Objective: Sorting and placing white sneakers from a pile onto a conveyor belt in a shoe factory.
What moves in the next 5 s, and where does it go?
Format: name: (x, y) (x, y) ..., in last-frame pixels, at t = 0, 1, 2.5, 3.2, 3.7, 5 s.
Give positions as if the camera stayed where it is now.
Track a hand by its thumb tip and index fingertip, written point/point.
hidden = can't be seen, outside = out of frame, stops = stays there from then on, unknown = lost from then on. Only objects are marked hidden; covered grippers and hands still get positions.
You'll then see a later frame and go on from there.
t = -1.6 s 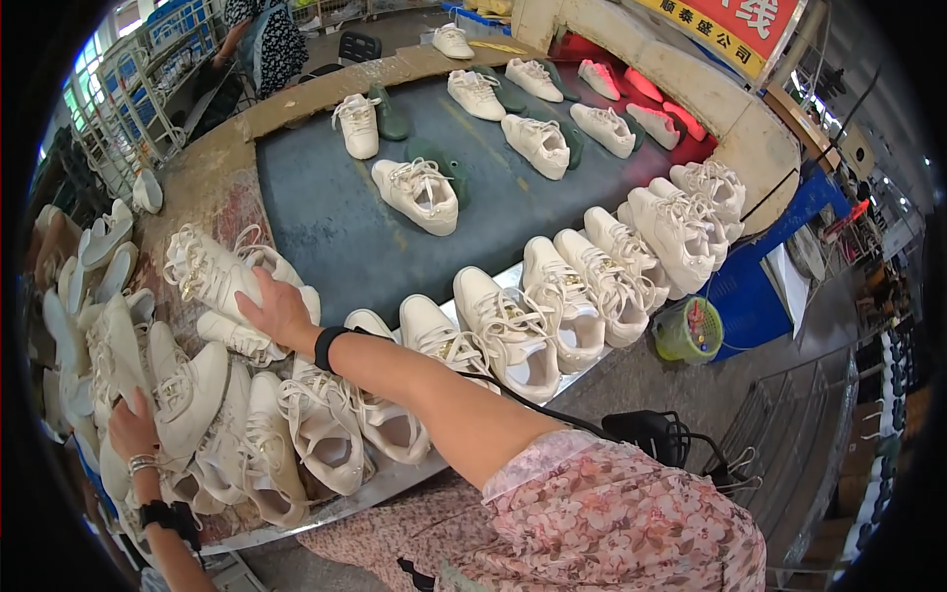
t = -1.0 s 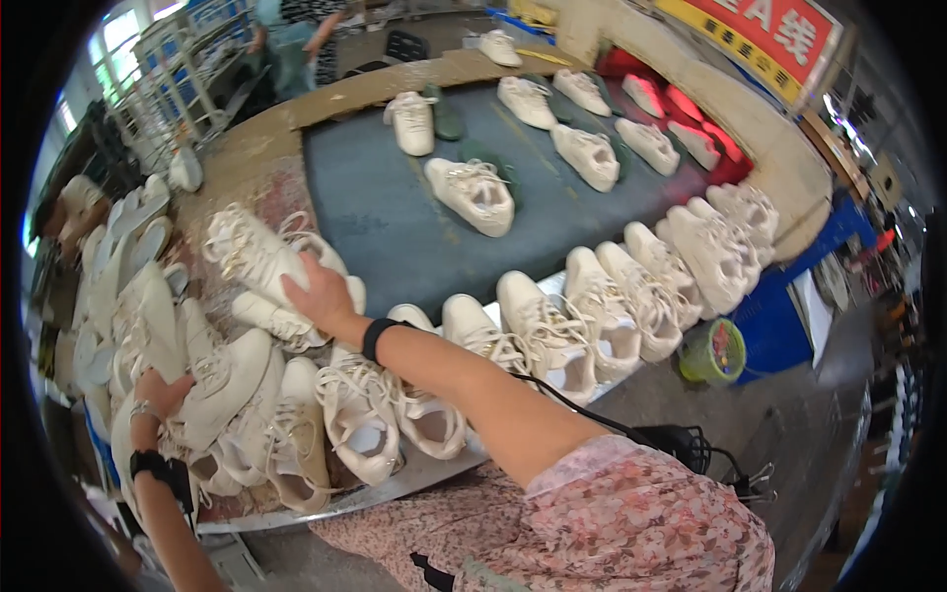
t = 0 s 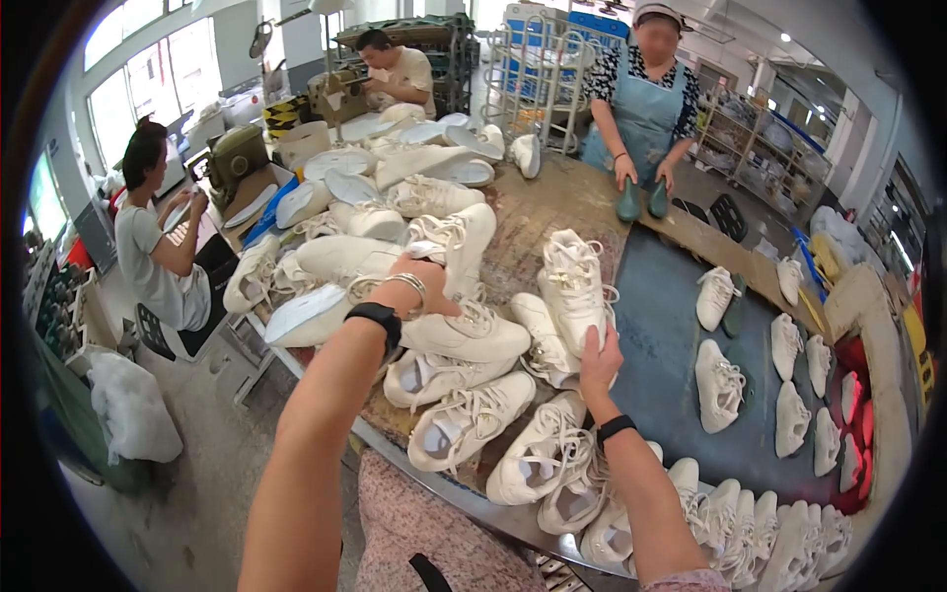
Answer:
white lace-up sneaker: (576, 289) (568, 290) (642, 242) stops
white lace-up sneaker: (587, 324) (587, 324) (587, 324) (599, 299) (577, 304) (561, 294)
white lace-up sneaker: (456, 244) (450, 245) (448, 256) (453, 248) (451, 247) (626, 325)
left hand: (459, 318)/(427, 289) (453, 316)/(417, 292) (445, 324)/(410, 306) (450, 317)/(419, 299) (454, 317)/(420, 294) (438, 314)/(434, 303)
right hand: (590, 329)/(604, 321) (585, 326)/(598, 317) (633, 274)/(636, 282) (616, 319)/(610, 327) (600, 319)/(596, 327) (642, 325)/(653, 329)

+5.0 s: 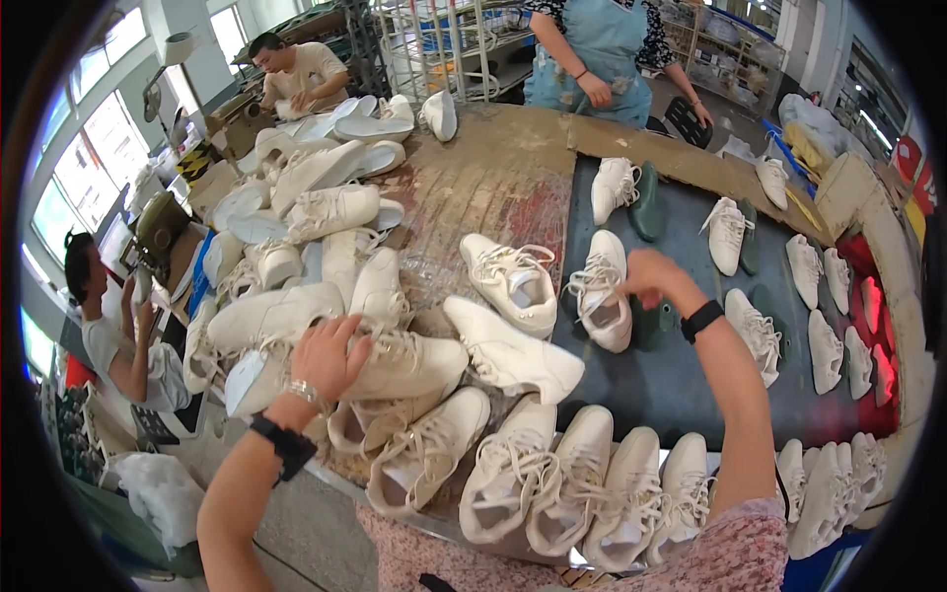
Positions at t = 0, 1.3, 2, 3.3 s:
white lace-up sneaker: (602, 289) (599, 298) (647, 303) hidden
left hand: (362, 346)/(358, 332) (364, 328)/(364, 326) (373, 321)/(370, 325) outside
right hand: (621, 286)/(636, 286) (606, 303)/(598, 265) (656, 315)/(657, 303) (499, 346)/(493, 319)

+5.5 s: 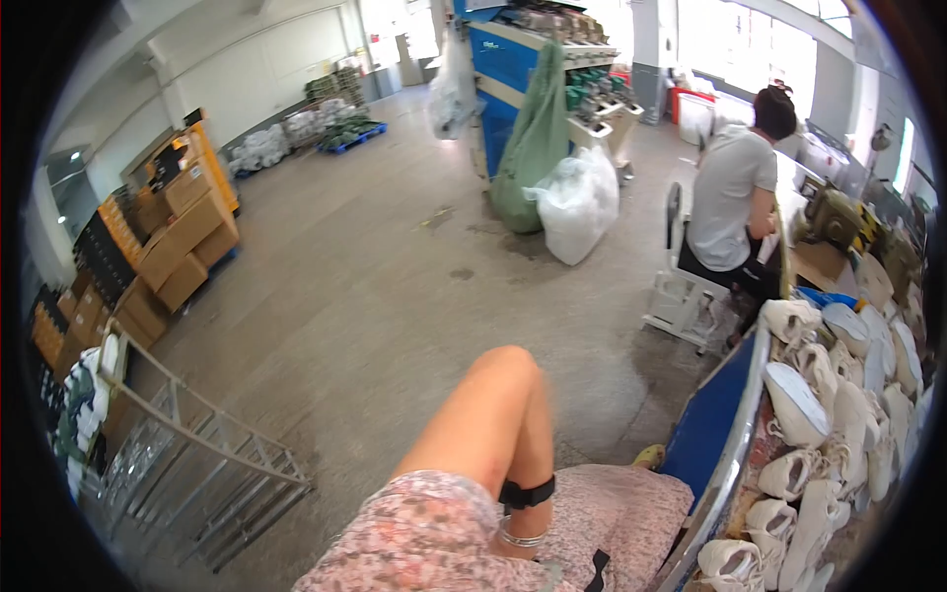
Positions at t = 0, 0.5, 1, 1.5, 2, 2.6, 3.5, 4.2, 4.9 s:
left hand: (417, 533)/(416, 523) (479, 502)/(480, 491) (502, 503)/(505, 492) (519, 501)/(521, 490) (559, 515)/(565, 508) (548, 514)/(551, 505) (776, 426)/(775, 420) (761, 424)/(763, 429) (750, 416)/(746, 411)
right hand: outside/(795, 587) outside outside/(789, 589) outside/(789, 587) (768, 588)/(792, 578) outside/(787, 584) (834, 544)/(838, 545) unknown

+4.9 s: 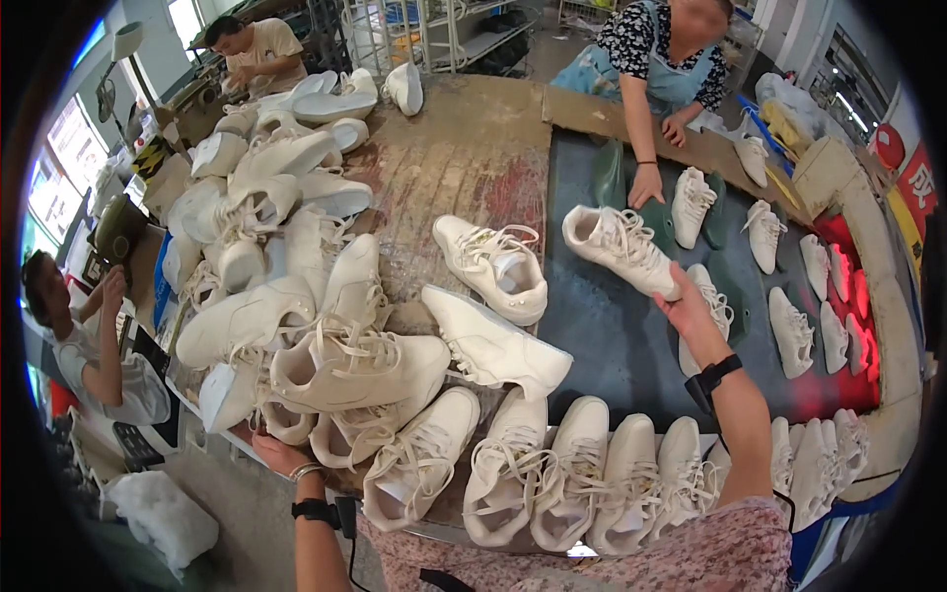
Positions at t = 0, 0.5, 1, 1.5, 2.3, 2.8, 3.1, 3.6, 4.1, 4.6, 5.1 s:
white lace-up sneaker: (621, 249) (593, 283) (593, 327) (590, 287) (554, 290) stops
white lace-up sneaker: (289, 155) (289, 155) (289, 155) (289, 155) (276, 163) (390, 134) (390, 210) stops
white lace-up sneaker: (333, 194) (333, 194) (333, 194) (333, 194) (333, 194) (333, 194) (333, 194) (319, 174) (398, 153) (422, 269) (433, 261)
left hand: (257, 434)/(258, 427) (257, 435)/(259, 431) (259, 430)/(264, 425) (266, 429)/(271, 429) (280, 438)/(290, 434) (275, 430)/(287, 428) (278, 434)/(289, 432) (277, 434)/(290, 433) (275, 434)/(287, 432) (275, 434)/(283, 432) (287, 439)/(299, 437)
right hand: (674, 265)/(662, 264) (635, 313)/(629, 312) (630, 363)/(630, 358) (612, 253)/(614, 231) (332, 157)/(321, 128) (446, 160)/(452, 148) (408, 234)/(428, 219) (358, 184)/(355, 164) (484, 166)/(454, 136) (489, 223)/(455, 211) (332, 155)/(335, 132)

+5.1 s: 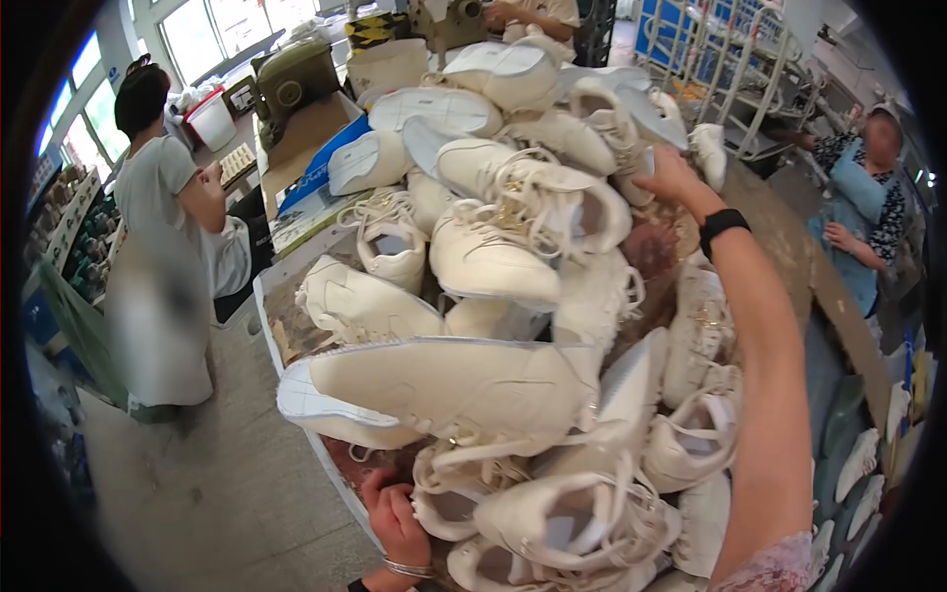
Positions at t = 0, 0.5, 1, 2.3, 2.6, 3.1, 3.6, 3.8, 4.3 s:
white lace-up sneaker: (500, 74) (493, 66) (760, 149) (784, 422) (847, 410) (709, 529) (697, 544) stops
white lace-up sneaker: (607, 118) (607, 118) (607, 118) (607, 118) (607, 118) (607, 118) (607, 118) (603, 125) (781, 163)
left hand: (400, 493)/(413, 492) (405, 495)/(418, 489) (398, 469)/(409, 466) (373, 460)/(374, 442) (388, 453)/(386, 435) (405, 470)/(412, 461) (417, 487)/(427, 484) (414, 499)/(421, 494) (378, 468)/(378, 455)
right hand: (639, 184)/(651, 158) (523, 98)/(532, 45) (848, 174)/(806, 194) (799, 447)/(810, 443) (873, 412)/(863, 429) (753, 581)/(759, 575) (687, 196)/(696, 174) (624, 160)/(637, 143) (792, 170)/(789, 174)

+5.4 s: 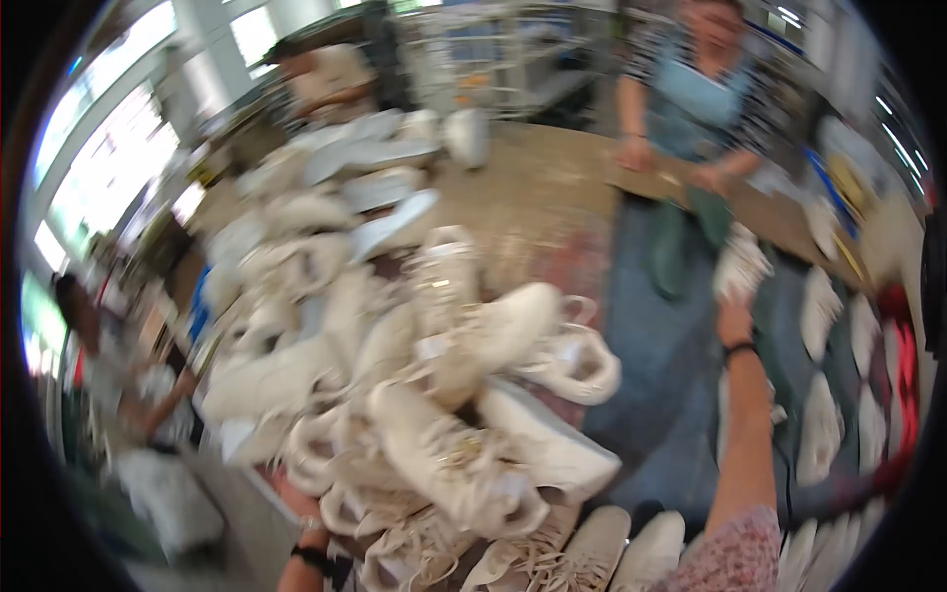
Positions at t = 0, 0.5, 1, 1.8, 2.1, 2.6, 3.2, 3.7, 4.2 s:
white lace-up sneaker: (488, 337) (488, 337) (488, 337) (488, 337) (488, 337) (488, 337) (488, 337) (473, 341) (633, 271)
white lace-up sneaker: (380, 188) (380, 188) (371, 192) (661, 245) (660, 318) (652, 306) (659, 253) (629, 275) hidden
left hand: (292, 468)/(297, 461) (295, 478)/(302, 473) (310, 493)/(316, 488) (295, 470)/(298, 461) (295, 467)/(295, 457) (294, 465)/(291, 455) (294, 475)/(295, 467) (294, 469)/(296, 461) (298, 463)/(302, 457)
right hand: (721, 312)/(719, 294) (570, 218)/(557, 207) (396, 195)/(418, 164) (734, 234)/(731, 200) (725, 333)/(712, 300) (620, 350)/(591, 314) (659, 291)/(690, 284) (494, 350)/(448, 314) (658, 320)/(663, 269)

